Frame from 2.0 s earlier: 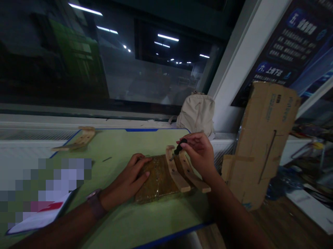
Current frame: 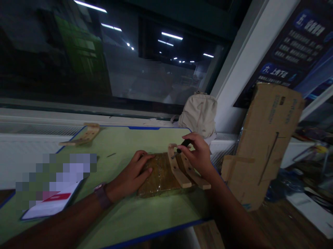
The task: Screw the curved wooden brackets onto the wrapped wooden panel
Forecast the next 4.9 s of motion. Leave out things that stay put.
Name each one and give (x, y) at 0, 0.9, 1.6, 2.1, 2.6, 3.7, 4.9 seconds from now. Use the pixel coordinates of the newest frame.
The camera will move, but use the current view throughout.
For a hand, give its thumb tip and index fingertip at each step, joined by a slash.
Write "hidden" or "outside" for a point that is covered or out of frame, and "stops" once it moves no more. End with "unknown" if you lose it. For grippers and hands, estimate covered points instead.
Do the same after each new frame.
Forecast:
right hand: (178, 145)/(181, 140) (181, 143)/(181, 135) (181, 145)/(179, 136) (180, 144)/(176, 133) (178, 144)/(175, 134) (181, 143)/(182, 133) (178, 145)/(181, 136)

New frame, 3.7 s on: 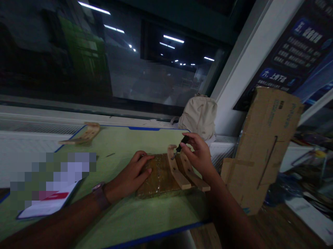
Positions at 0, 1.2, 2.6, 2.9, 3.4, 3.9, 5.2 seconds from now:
right hand: (181, 144)/(182, 134) (178, 146)/(182, 137) (181, 144)/(183, 137) (183, 142)/(184, 137) (183, 144)/(186, 139) (177, 146)/(180, 141) (181, 149)/(178, 140)

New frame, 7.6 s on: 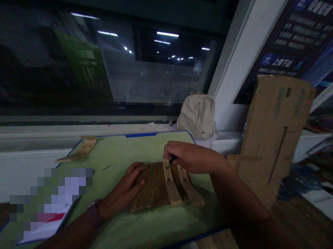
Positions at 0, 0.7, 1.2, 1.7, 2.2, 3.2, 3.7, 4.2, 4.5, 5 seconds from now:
small black screwdriver: (173, 158) (171, 152) (169, 157) (170, 157) (173, 157) (171, 154) (167, 152) (173, 155) (174, 154) (175, 158)
right hand: (175, 162)/(167, 162) (167, 158)/(170, 156) (169, 157)/(162, 155) (171, 156)/(164, 149) (175, 159)/(171, 148) (173, 154)/(173, 145) (167, 147)/(163, 143) (175, 153)/(172, 146) (173, 151)/(176, 146) (169, 158)/(170, 151)

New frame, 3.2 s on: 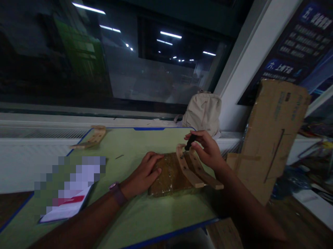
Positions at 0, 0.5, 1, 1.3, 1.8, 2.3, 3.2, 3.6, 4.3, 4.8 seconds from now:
small black screwdriver: (189, 143) (186, 141) (190, 145) (192, 143) (194, 146) (197, 147) (197, 146) (194, 149) (197, 145) (197, 147)
right hand: (192, 143)/(191, 135) (186, 136)/(182, 133) (192, 143)/(190, 136) (190, 141)/(193, 136) (188, 146)/(190, 140) (192, 148)/(194, 142) (192, 143)/(193, 140) (192, 148)/(189, 142) (191, 143)/(194, 138) (190, 144)/(192, 140)

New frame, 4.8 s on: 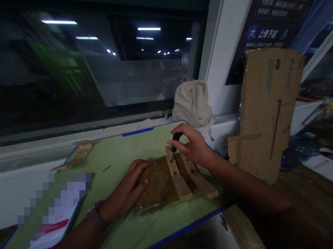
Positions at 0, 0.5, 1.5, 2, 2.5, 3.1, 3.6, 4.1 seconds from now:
right hand: (168, 142)/(170, 136) (166, 145)/(170, 140) (167, 144)/(168, 136) (167, 144)/(168, 138) (167, 145)/(168, 139) (166, 152)/(163, 145) (167, 146)/(172, 140) (169, 143)/(170, 141)

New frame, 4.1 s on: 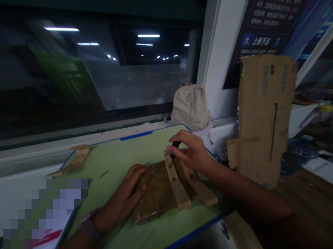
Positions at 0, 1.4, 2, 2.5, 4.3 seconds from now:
small black screwdriver: (175, 149) (173, 149) (172, 149) (174, 148) (166, 155)
right hand: (167, 148)/(168, 146) (166, 149)/(165, 142) (169, 146)/(166, 145) (170, 143)/(169, 142) (167, 152)/(159, 147)

